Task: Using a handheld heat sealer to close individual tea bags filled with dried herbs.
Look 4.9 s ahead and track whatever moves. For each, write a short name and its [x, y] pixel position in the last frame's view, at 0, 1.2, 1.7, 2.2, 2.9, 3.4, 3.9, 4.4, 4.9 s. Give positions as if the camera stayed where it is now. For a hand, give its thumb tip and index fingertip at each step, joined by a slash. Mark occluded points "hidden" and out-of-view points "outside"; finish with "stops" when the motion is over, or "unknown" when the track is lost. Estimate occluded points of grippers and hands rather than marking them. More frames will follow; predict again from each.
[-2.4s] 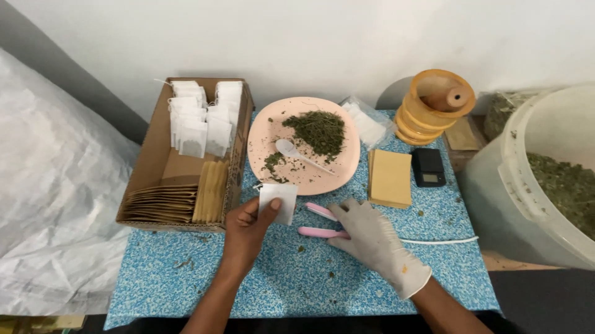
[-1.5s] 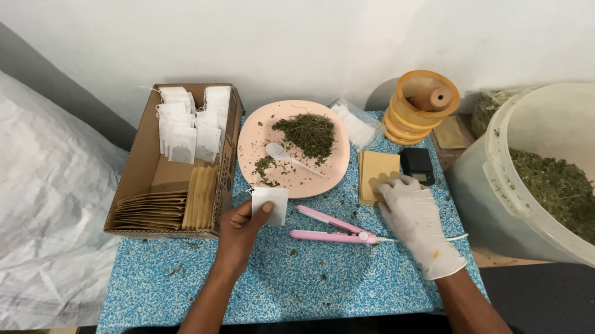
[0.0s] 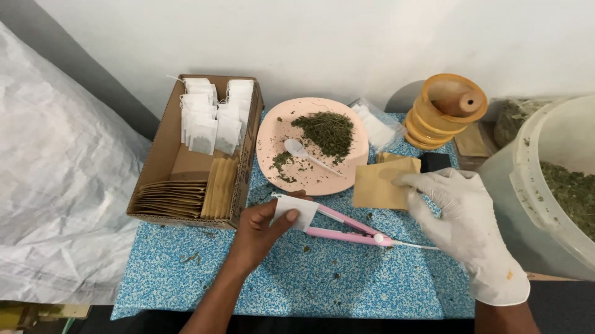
white tea bag: [296, 212] [324, 246] [330, 252] [320, 243] [325, 231] [359, 197] [336, 252] hidden hidden
brown paper pouch: [383, 186] [323, 229] [317, 265] [319, 250] [311, 230] [308, 229] [309, 233] [307, 240] [307, 244]
left hand: [296, 215]/[304, 200] [319, 248]/[329, 243] [326, 251]/[338, 247] [319, 244]/[332, 232] [316, 237]/[326, 227] [307, 234]/[307, 241] [309, 235]/[299, 239] [311, 233]/[299, 244] [303, 231]/[296, 245]
right hand: [413, 194]/[398, 186] [343, 225]/[330, 225] [336, 231]/[303, 223] [325, 238]/[311, 213] [334, 234]/[319, 236] [349, 219]/[352, 205] [327, 227]/[328, 238] [311, 239]/[326, 251] [315, 235]/[330, 246]

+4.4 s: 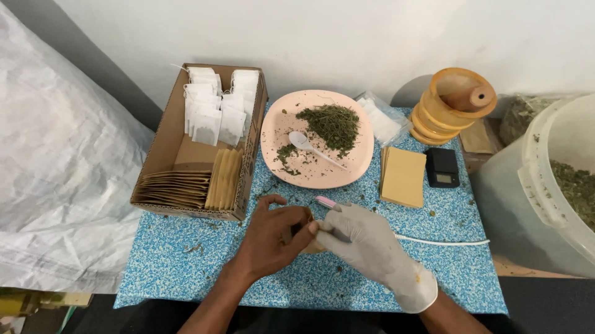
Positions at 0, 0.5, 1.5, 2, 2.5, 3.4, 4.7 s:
brown paper pouch: [311, 234] [311, 237] [320, 233] [323, 245] [325, 249] [327, 250] [316, 226]
left hand: [316, 226]/[303, 238] [307, 224]/[300, 238] [336, 266]/[334, 216] [337, 268]/[342, 216] [342, 276]/[345, 219] [346, 277]/[346, 220] [330, 246]/[316, 190]
right hand: [315, 233]/[331, 244] [320, 229]/[334, 240] [330, 229]/[335, 237] [334, 241]/[342, 247] [338, 247]/[346, 251] [337, 236]/[334, 236] [375, 203]/[370, 197]

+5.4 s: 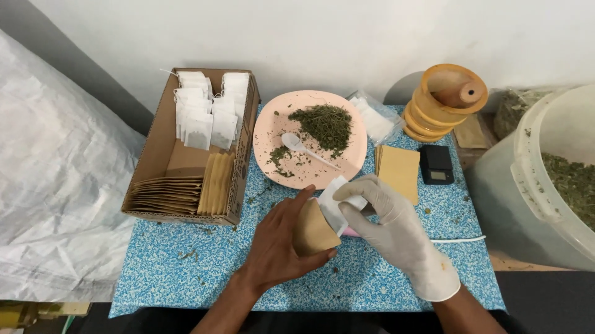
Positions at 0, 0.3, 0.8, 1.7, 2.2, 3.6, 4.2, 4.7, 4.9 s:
white tea bag: [339, 203] [336, 199] [330, 198] [318, 203] [317, 206] hidden hidden hidden hidden
brown paper pouch: [314, 230] [312, 226] [309, 219] [308, 219] [308, 220] [299, 251] [302, 254] [301, 253] [305, 257]
left hand: [334, 254]/[311, 189] [333, 250]/[304, 185] [329, 238]/[297, 183] [328, 233]/[298, 187] [328, 233]/[301, 193] [314, 274]/[330, 233] stops
right hand: [346, 207]/[337, 200] [342, 205]/[335, 196] [343, 203]/[334, 169] [329, 209]/[325, 201] [326, 215]/[318, 205] [313, 261]/[311, 264] [327, 264]/[333, 264] [312, 268]/[326, 263] [307, 268]/[296, 242]

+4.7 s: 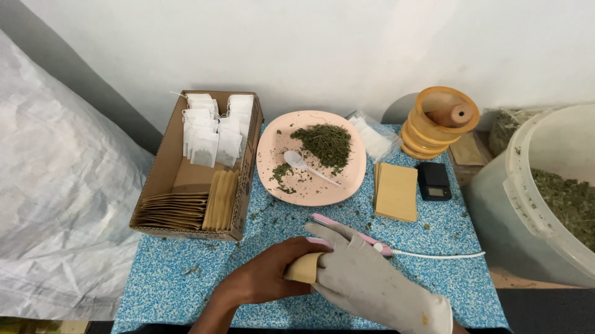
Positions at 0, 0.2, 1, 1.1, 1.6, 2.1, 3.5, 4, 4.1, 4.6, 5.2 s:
brown paper pouch: [304, 268] [307, 272] [309, 269] [309, 268] [308, 265] [304, 262] [318, 243] [308, 233] [312, 232] [316, 236] [316, 244]
left hand: [316, 290]/[331, 249] [316, 294]/[331, 252] [318, 290]/[331, 251] [316, 288]/[329, 252] [302, 279]/[326, 248] [314, 275]/[328, 247] [314, 250]/[324, 232] [304, 238]/[311, 223] [306, 239]/[314, 224] [310, 243]/[318, 237] [311, 248]/[316, 245]
right hand: [314, 283]/[328, 279] [310, 283]/[299, 258] [329, 279]/[355, 272] [341, 273]/[365, 269] [335, 279]/[358, 281] [314, 269]/[328, 274] [328, 239]/[323, 233] [321, 245]/[310, 236] [323, 243]/[310, 226] [322, 246]/[307, 229] [318, 251]/[306, 242]

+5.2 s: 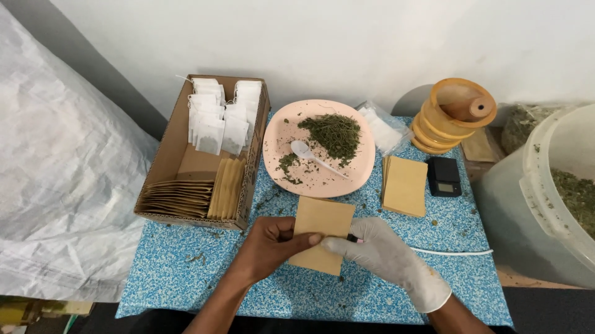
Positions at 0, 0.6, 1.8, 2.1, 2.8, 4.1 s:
brown paper pouch: [321, 235] [321, 244] [322, 252] [322, 254] [322, 257] [320, 262]
left hand: [316, 238]/[321, 235] [316, 238]/[318, 242] [313, 236]/[317, 242] [313, 236]/[320, 236] [310, 235]/[300, 250] [304, 228]/[316, 224]
right hand: [323, 241]/[311, 232] [323, 239]/[317, 241] [325, 243]/[342, 261] [326, 240]/[327, 256] [326, 239]/[329, 254] [328, 232]/[341, 252]

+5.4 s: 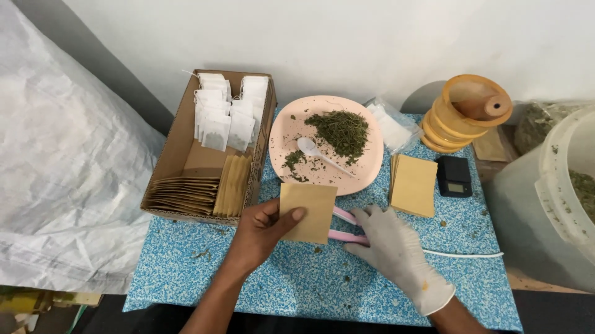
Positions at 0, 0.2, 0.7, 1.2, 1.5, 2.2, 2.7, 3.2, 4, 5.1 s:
brown paper pouch: [307, 212] [306, 213] [315, 218] [332, 236] [330, 237] [333, 238] [335, 246] [336, 249] [334, 234] [327, 242]
pink handheld heat sealer: [349, 228] [350, 225] [381, 215] [354, 225] [352, 223] [350, 226] [347, 233] [346, 238] [348, 231] [347, 226]
left hand: [300, 214]/[309, 208] [300, 215]/[307, 212] [308, 219]/[316, 209] [325, 233]/[336, 217] [326, 234]/[334, 222] [327, 239]/[327, 212] [329, 243]/[338, 222] [330, 248]/[344, 232] [327, 243]/[337, 233] [327, 242]/[336, 228]
right hand: [344, 248]/[352, 211] [347, 242]/[352, 216] [381, 235]/[372, 201] [354, 242]/[342, 215] [353, 237]/[341, 212] [351, 240]/[343, 214] [332, 250]/[355, 247] [335, 250]/[348, 243] [338, 243]/[355, 242] [349, 240]/[343, 212]

